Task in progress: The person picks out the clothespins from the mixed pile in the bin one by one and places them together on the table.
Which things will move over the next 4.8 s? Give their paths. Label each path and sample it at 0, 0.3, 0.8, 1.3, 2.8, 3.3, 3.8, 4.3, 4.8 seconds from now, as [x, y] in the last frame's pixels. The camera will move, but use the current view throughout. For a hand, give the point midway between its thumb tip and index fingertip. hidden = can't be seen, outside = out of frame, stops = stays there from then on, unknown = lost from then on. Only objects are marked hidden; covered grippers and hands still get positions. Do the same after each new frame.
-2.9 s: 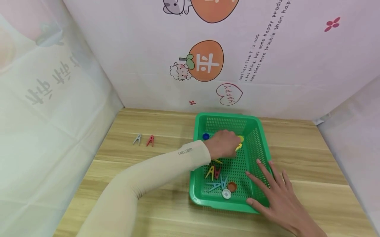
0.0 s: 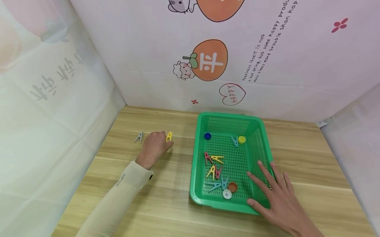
left hand: [172, 144] [171, 145] [170, 147] [168, 148] [167, 145] [173, 136] [194, 130] [213, 138] [226, 159]

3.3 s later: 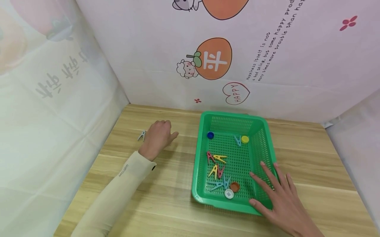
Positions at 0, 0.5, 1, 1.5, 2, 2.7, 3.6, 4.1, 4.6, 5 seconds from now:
light blue clothespin: [226, 182] [226, 182] [226, 182] [226, 182] [226, 182] [226, 182] [227, 182] [229, 177] [225, 152] [210, 130]
left hand: [176, 135] [197, 129] [216, 138] [229, 159] [236, 171] [232, 175] [232, 177] [233, 172] [222, 149] [206, 130]

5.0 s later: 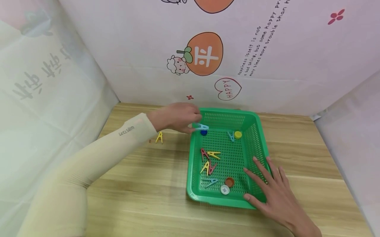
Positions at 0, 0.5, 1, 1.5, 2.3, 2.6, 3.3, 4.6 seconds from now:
light blue clothespin: [202, 127] [180, 119] [158, 123] [140, 135] [130, 145] [129, 148] [129, 148] [131, 152]
left hand: [199, 127] [176, 122] [155, 130] [140, 143] [129, 154] [128, 157] [128, 157] [146, 134]

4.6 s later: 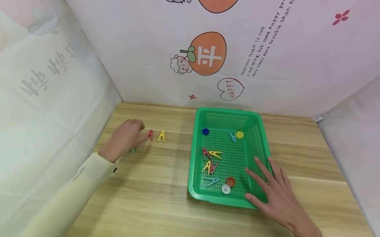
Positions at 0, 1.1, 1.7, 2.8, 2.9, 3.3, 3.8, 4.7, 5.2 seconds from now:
red clothespin: [214, 169] [214, 169] [214, 169] [214, 169] [214, 169] [213, 169] [217, 165] [216, 149] [203, 137]
left hand: [149, 133] [199, 124] [222, 150] [224, 161] [223, 162] [221, 164] [220, 162] [213, 146] [200, 136]

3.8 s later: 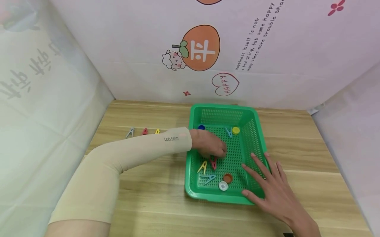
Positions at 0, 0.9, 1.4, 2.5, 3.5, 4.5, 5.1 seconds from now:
red clothespin: [214, 163] [212, 147] [198, 135] [158, 133] [135, 145] [139, 147] [139, 147]
left hand: [217, 159] [209, 144] [196, 134] [157, 138] [138, 152] [143, 155] [142, 153]

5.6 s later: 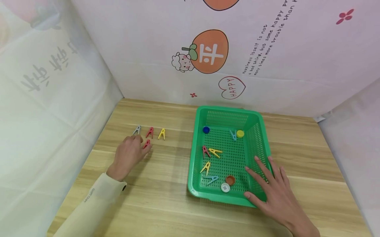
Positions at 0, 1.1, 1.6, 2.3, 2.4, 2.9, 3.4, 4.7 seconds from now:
yellow clothespin: [206, 168] [206, 168] [206, 168] [206, 168] [206, 168] hidden hidden [215, 167]
left hand: [149, 145] [185, 124] [202, 130] [216, 155] [216, 157] [214, 166] stops

